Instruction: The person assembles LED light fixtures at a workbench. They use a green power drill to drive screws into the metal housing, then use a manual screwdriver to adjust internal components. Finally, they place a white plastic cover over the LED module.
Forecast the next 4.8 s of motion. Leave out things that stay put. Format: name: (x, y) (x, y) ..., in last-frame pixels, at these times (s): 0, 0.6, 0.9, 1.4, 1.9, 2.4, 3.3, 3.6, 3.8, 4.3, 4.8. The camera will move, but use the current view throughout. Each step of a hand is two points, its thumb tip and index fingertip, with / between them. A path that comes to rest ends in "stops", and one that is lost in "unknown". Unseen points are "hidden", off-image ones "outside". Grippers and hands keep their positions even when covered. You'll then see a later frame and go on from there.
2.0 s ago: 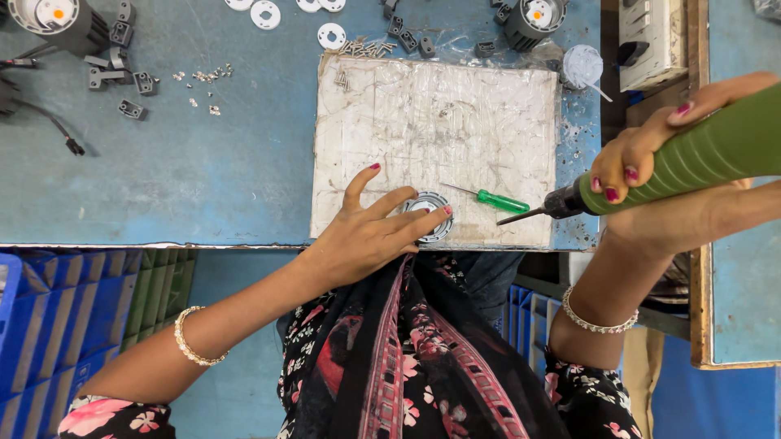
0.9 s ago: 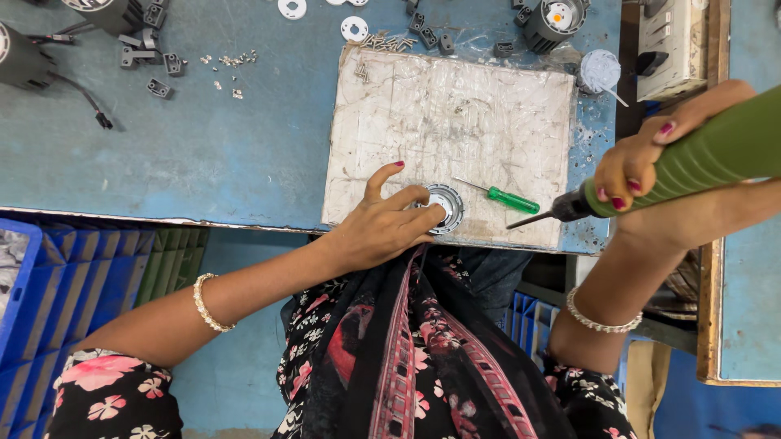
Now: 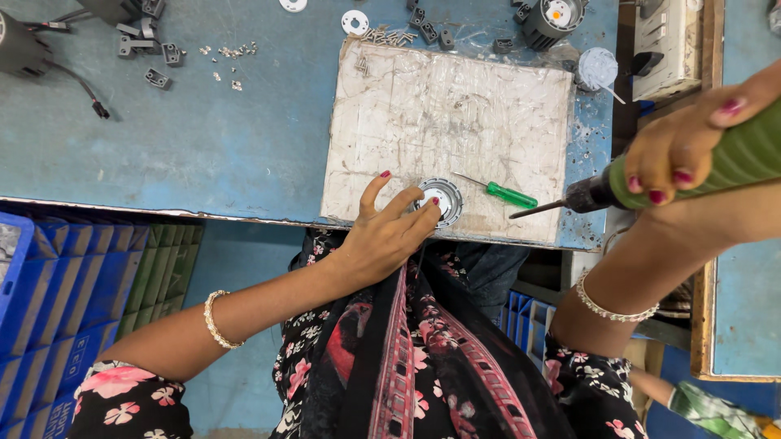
green electric screwdriver: (708, 159) (686, 139) (658, 120) (646, 103) (627, 86) (618, 85) (613, 82) (619, 79) (658, 87) (636, 82) (615, 78)
right hand: (771, 135)/(706, 133) outside/(729, 83) outside/(673, 80) outside/(627, 95) outside/(590, 111) (780, 147)/(576, 113) (756, 149)/(557, 106) (765, 142)/(564, 113) outside/(626, 88) (765, 126)/(581, 104) (743, 155)/(560, 107)

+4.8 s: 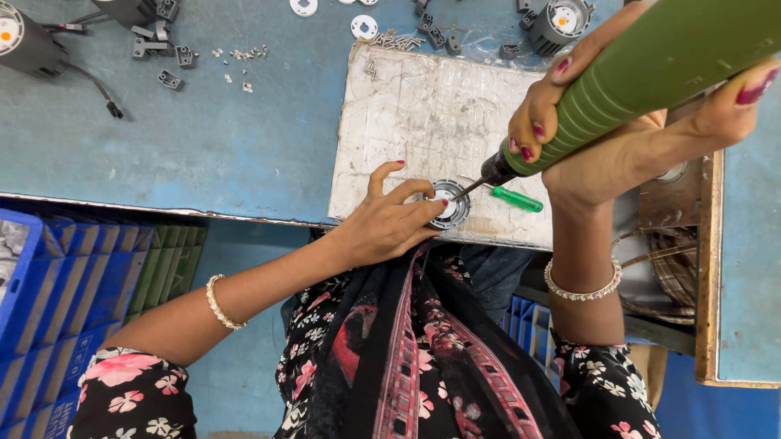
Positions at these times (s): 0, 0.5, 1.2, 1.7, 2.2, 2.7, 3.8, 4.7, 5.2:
green electric screwdriver: (625, 83) (624, 81) (629, 84) (624, 84) (617, 89) (623, 85) (761, 67) outside outside
grey LED light housing with cable: (447, 205) (445, 204) (446, 204) (446, 204) (446, 205) (446, 205) (445, 216) (450, 221) (450, 221)
left hand: (434, 237)/(445, 206) (434, 236)/(443, 205) (435, 236)/(445, 204) (435, 238)/(445, 205) (434, 238)/(445, 206) (434, 238)/(443, 204) (435, 248)/(427, 178) (441, 109)/(443, 102) (456, 119)/(449, 116)
right hand: (751, 160)/(569, 111) (755, 155)/(569, 105) (738, 129)/(572, 102) (735, 150)/(570, 111) (769, 164)/(564, 114) (748, 156)/(563, 110) outside/(632, 96) outside/(746, 176) outside/(693, 169)

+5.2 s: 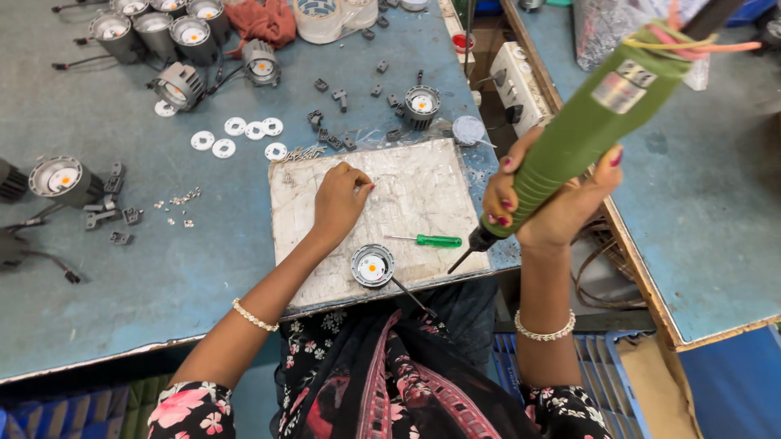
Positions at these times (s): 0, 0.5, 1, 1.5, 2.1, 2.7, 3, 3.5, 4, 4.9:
green electric screwdriver: (574, 140) (582, 144) (604, 151) (632, 173) (633, 178) (634, 179) (629, 180) (630, 180) (618, 171) (629, 176)
left hand: (372, 187)/(366, 185) (364, 175)/(363, 169) (429, 327)/(418, 323) (453, 331)/(444, 329) (461, 332)/(461, 328) (463, 326)/(450, 321) (463, 333)/(444, 321) stops
right hand: (632, 154)/(525, 173) (634, 164)/(526, 184) (668, 175)/(545, 199) (706, 196)/(559, 214) (706, 207)/(560, 217) (698, 205)/(559, 227) (688, 202)/(557, 225) (683, 208)/(555, 228) (671, 191)/(546, 223) (677, 198)/(554, 226)

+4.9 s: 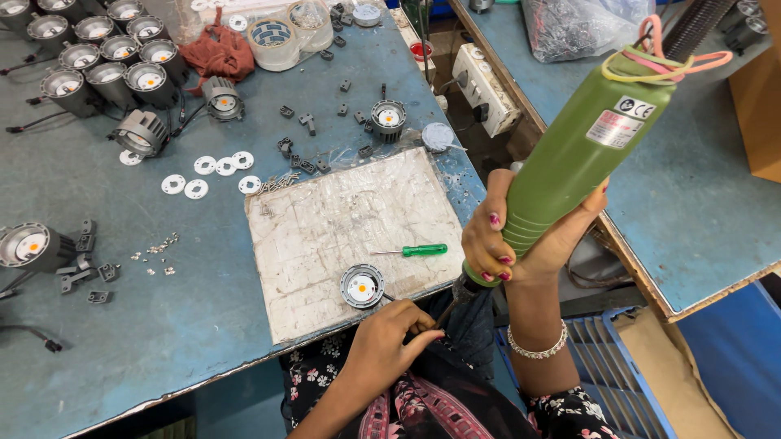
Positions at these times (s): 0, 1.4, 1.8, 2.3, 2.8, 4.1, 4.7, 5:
green electric screwdriver: (570, 165) (561, 170) (558, 168) (496, 198) (407, 193) (334, 181) (302, 177) (268, 168)
grey LED light housing with cable: (361, 287) (338, 295) (337, 294) (350, 283) (355, 282) (357, 286) (355, 288) (357, 292)
left hand: (441, 337)/(427, 328) (367, 302)/(310, 281) (361, 314)/(315, 274) (364, 309)/(337, 282) (357, 312)/(348, 282) (354, 307)/(350, 289) (364, 309)/(351, 286) (364, 315)/(352, 289)
right hand: (617, 180)/(508, 222) (615, 186)/(511, 222) (621, 187)/(512, 219) (576, 151)/(521, 155) (496, 157)/(450, 154) (480, 162)/(384, 181) (457, 165)/(367, 188) (414, 169)/(346, 192)

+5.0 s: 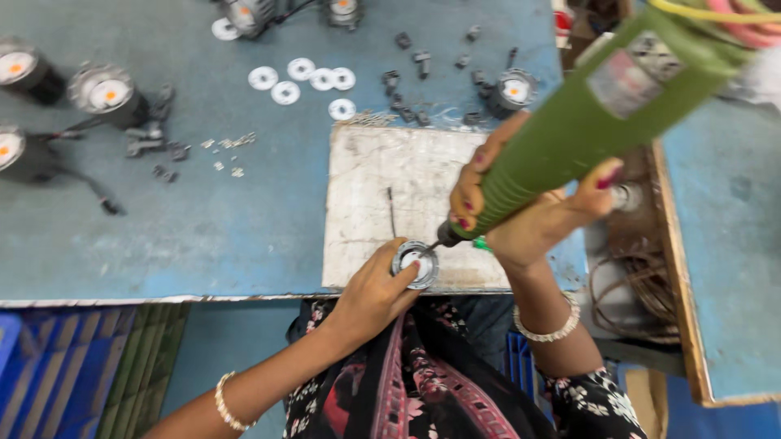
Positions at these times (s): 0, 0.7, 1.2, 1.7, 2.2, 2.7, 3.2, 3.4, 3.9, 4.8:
green electric screwdriver: (567, 137) (600, 107) (571, 103) (529, 167) (655, 183) outside outside outside outside (778, 108)
left hand: (416, 290)/(416, 262) (417, 290)/(414, 261) (417, 288)/(416, 258) (417, 285)/(415, 257) (421, 281)/(415, 246) (424, 281)/(406, 231) stops
right hand: (630, 183)/(488, 170) (460, 177)/(472, 164) (436, 178)/(458, 165) (478, 161)/(503, 146) (658, 130)/(656, 120) (660, 232)/(713, 222) (415, 281)/(417, 257) (416, 281)/(415, 257) (419, 281)/(418, 258) (545, 199)/(545, 181)

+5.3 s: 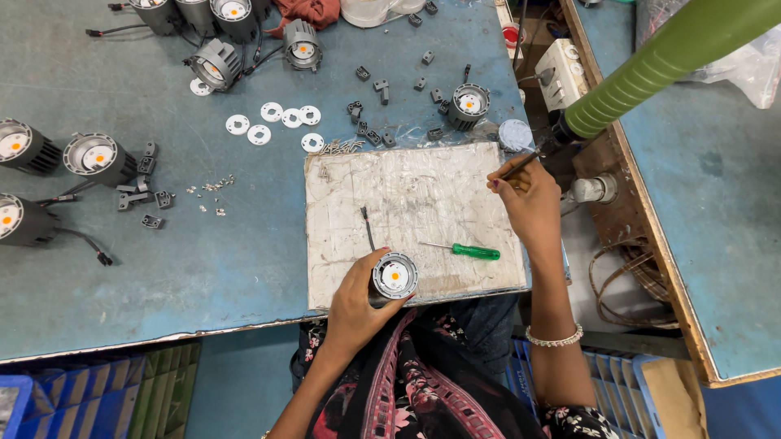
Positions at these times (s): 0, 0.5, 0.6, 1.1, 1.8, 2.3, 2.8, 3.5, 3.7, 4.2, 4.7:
green electric screwdriver: (653, 67) (652, 66) (658, 65) (673, 54) (672, 56) (715, 120) (713, 194) (707, 211) (702, 210) (682, 218) (697, 191)
grey LED light housing with cable: (394, 277) (395, 276) (396, 277) (395, 277) (395, 282) (395, 281) (402, 283) (406, 280) (405, 285) (415, 278) (410, 280)
left hand: (409, 295)/(384, 252) (410, 295)/(385, 250) (410, 294)/(384, 250) (410, 296)/(384, 250) (411, 298)/(385, 255) (420, 292)/(383, 255) (425, 300)/(377, 253) (418, 305)/(396, 250) (420, 311)/(402, 261) (434, 301)/(408, 252) (432, 304)/(407, 257)
right hand: (498, 181)/(501, 172) (471, 190)/(471, 185) (471, 188)/(472, 183) (482, 180)/(482, 175) (548, 156)/(573, 98) outside/(737, 62) outside/(680, 166) outside/(669, 193) outside/(671, 194) outside/(647, 215) (754, 227)/(609, 201)

